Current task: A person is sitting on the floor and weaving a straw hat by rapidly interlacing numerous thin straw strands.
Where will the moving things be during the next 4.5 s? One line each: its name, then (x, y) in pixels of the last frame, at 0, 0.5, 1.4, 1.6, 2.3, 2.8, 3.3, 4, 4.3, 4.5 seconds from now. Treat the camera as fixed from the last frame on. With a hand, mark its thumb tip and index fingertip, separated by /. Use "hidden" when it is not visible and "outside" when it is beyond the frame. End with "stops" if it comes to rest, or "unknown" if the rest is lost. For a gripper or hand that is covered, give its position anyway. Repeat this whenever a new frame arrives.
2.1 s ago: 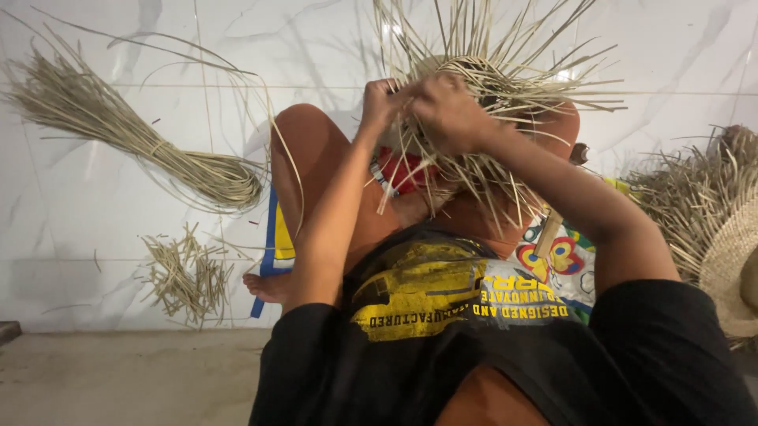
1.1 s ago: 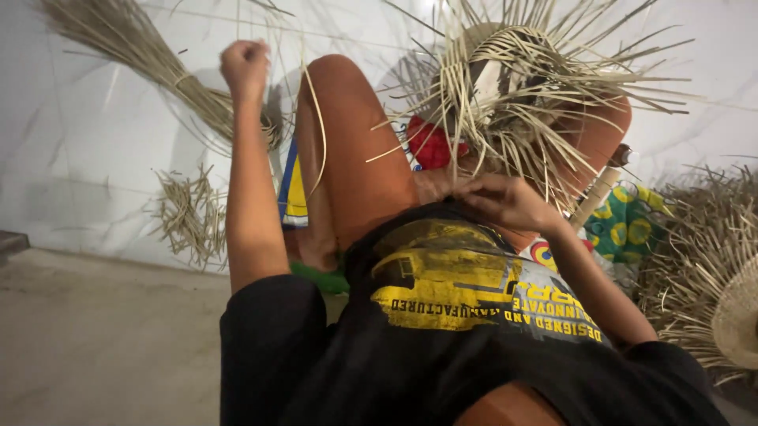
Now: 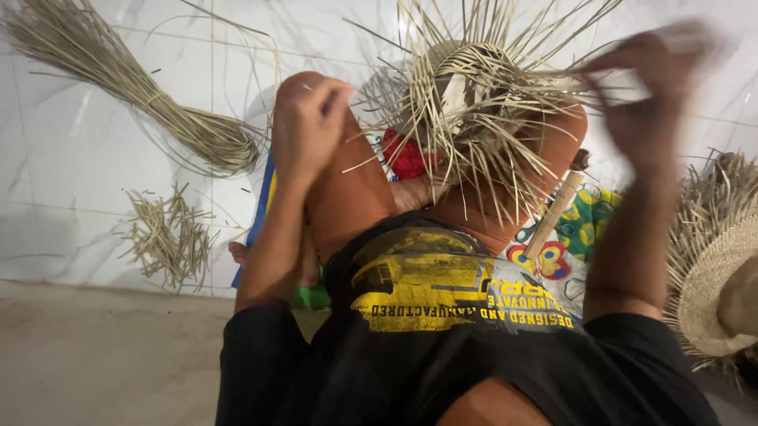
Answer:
long single straw strand: (474, 80) (538, 64) (477, 69) (510, 79) hidden hidden hidden hidden hidden hidden
left hand: (347, 91)/(349, 90) (373, 68)/(383, 60) (366, 68)/(371, 65) (344, 75)/(340, 65) (416, 85)/(414, 83) (416, 83)/(417, 81) (419, 81)/(420, 79) (427, 80)/(425, 77) (424, 79)/(428, 73) (431, 77)/(433, 73)
right hand: (576, 80)/(588, 73) (720, 12)/outside (447, 75)/(445, 81) (451, 78)/(451, 80) (426, 78)/(436, 81) (435, 82)/(450, 92) (447, 117)/(458, 75) (416, 77)/(428, 69) (429, 67)/(439, 60) (437, 85)/(441, 80)

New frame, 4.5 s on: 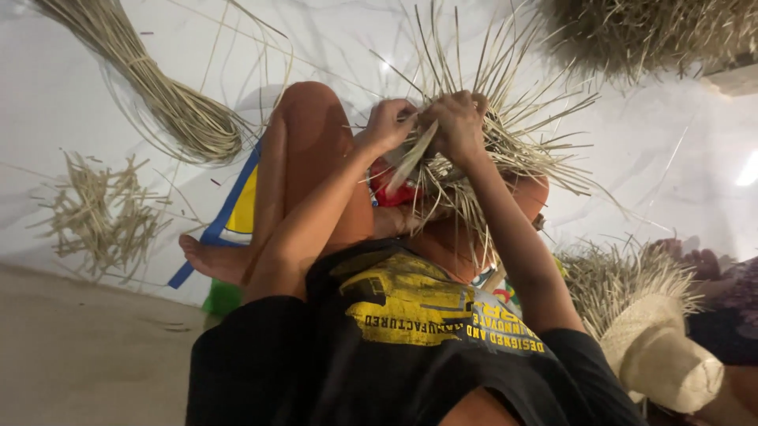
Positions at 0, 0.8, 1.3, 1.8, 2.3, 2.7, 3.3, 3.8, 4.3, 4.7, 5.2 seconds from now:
left hand: (418, 118)/(419, 115) (421, 114)/(422, 114) (424, 115)/(421, 113) (424, 113)/(422, 114) (428, 115)/(425, 118) (433, 110)/(418, 122) (432, 111)/(416, 119) (430, 113)/(432, 115) (425, 119)/(426, 115) stops
right hand: (424, 125)/(429, 122) (425, 118)/(425, 118) (424, 125)/(423, 128) (425, 128)/(429, 134) (437, 109)/(445, 119) (441, 106)/(444, 102) (443, 105)/(444, 113) (443, 139)/(455, 141) (440, 140)/(428, 149) (419, 189)/(419, 185) (411, 256)/(412, 246)

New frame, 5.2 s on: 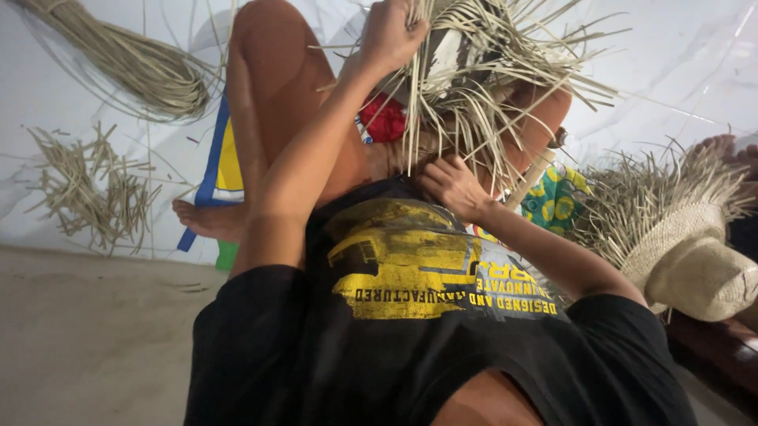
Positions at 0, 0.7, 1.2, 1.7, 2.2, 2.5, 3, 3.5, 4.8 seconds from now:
partly woven straw hat: (464, 41) (463, 39) (458, 42) (453, 34) (456, 33) (454, 35) (456, 35) (449, 28) (467, 26)
left hand: (422, 22)/(410, 25) (423, 23)/(419, 24) outside/(387, 3) (313, 6)/(308, 13) (386, 13)/(380, 11) (398, 23)/(394, 16) (381, 20)/(383, 13) (372, 16)/(375, 10) (372, 11)/(379, 6)
right hand: (420, 190)/(420, 179) (438, 184)/(455, 197) (474, 5)/outside (420, 23)/(420, 20) (421, 22)/(428, 21) (418, 18)/(425, 20) (409, 20)/(414, 16) (396, 20)/(402, 6) (396, 18)/(392, 13)

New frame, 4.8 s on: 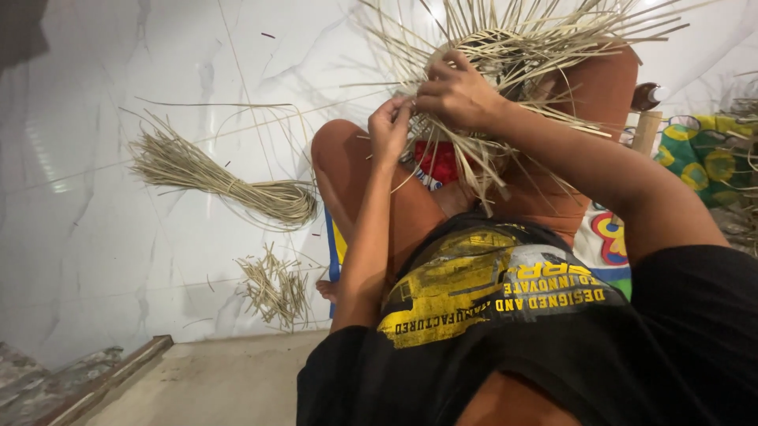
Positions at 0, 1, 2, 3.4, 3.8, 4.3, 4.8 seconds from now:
partly woven straw hat: (488, 73) (489, 73) (487, 74) (476, 93) (471, 90) (481, 88) (475, 91)
small dark bottle: (646, 96) (646, 96) (646, 96) (646, 96) (646, 96) (646, 96) (664, 90)
left hand: (409, 106)/(413, 99) (418, 106)/(413, 101) (416, 97)/(418, 103) (421, 100)/(417, 108) (419, 97)/(415, 104) stops
right hand: (423, 106)/(419, 104) (409, 69)/(408, 68) (428, 101)/(432, 105) (494, 206)/(496, 196) (491, 214)/(502, 215) (361, 282)/(329, 287) (602, 53)/(606, 49)

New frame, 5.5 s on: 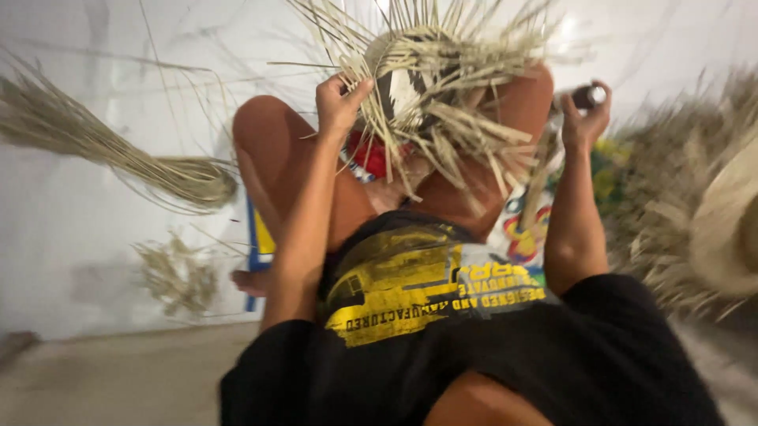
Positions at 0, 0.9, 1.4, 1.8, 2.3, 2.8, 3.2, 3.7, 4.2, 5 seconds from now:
partly woven straw hat: (415, 80) (397, 74) (418, 81) (417, 88) (417, 83) (407, 81) (405, 86) (407, 91) (410, 102) (407, 104)
small dark bottle: (587, 97) outside outside hidden hidden hidden hidden hidden hidden hidden
blue-handled scissors: hidden hidden hidden hidden hidden (584, 128) outside (544, 217) stops
left hand: (368, 85)/(364, 84) (354, 88)/(347, 85) (379, 91)/(374, 87) (386, 92)/(381, 89) (382, 87)/(376, 90) (376, 85)/(366, 93) (368, 86)/(359, 75) (378, 87)/(372, 87) (384, 90)/(377, 93) (363, 88)/(355, 94)
right hand: (566, 99)/(592, 82) outside (532, 190)/(560, 168) (541, 208)/(568, 189) (534, 188)/(536, 176) (609, 120)/(600, 116) (692, 28)/(696, 18) (406, 109)/(384, 99) (401, 109)/(392, 110) (327, 130)/(296, 139)

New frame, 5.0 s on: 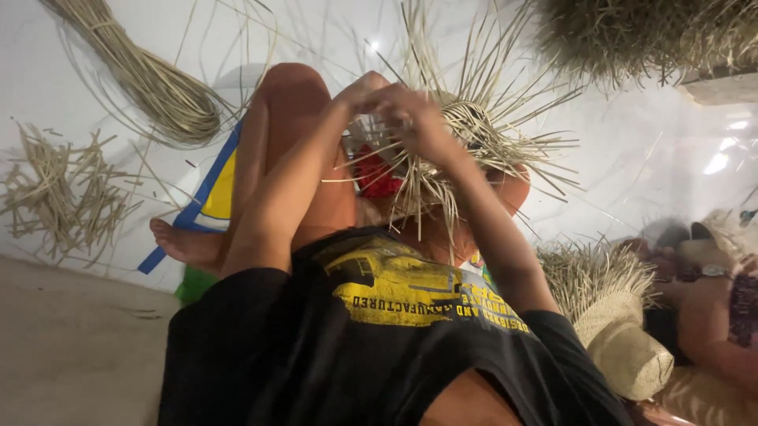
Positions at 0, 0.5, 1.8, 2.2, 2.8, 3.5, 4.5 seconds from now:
left hand: (396, 109)/(388, 108) (400, 109)/(403, 108) (400, 106)/(402, 105) (405, 109)/(405, 108) (406, 107)/(406, 108) (411, 106)/(401, 111) (412, 109)/(408, 110)
right hand: (390, 114)/(368, 101) (431, 124)/(410, 105) (406, 97)/(407, 101) (405, 94)/(409, 95) (408, 101)/(413, 104) (415, 108)/(418, 110) (416, 110)/(414, 112)

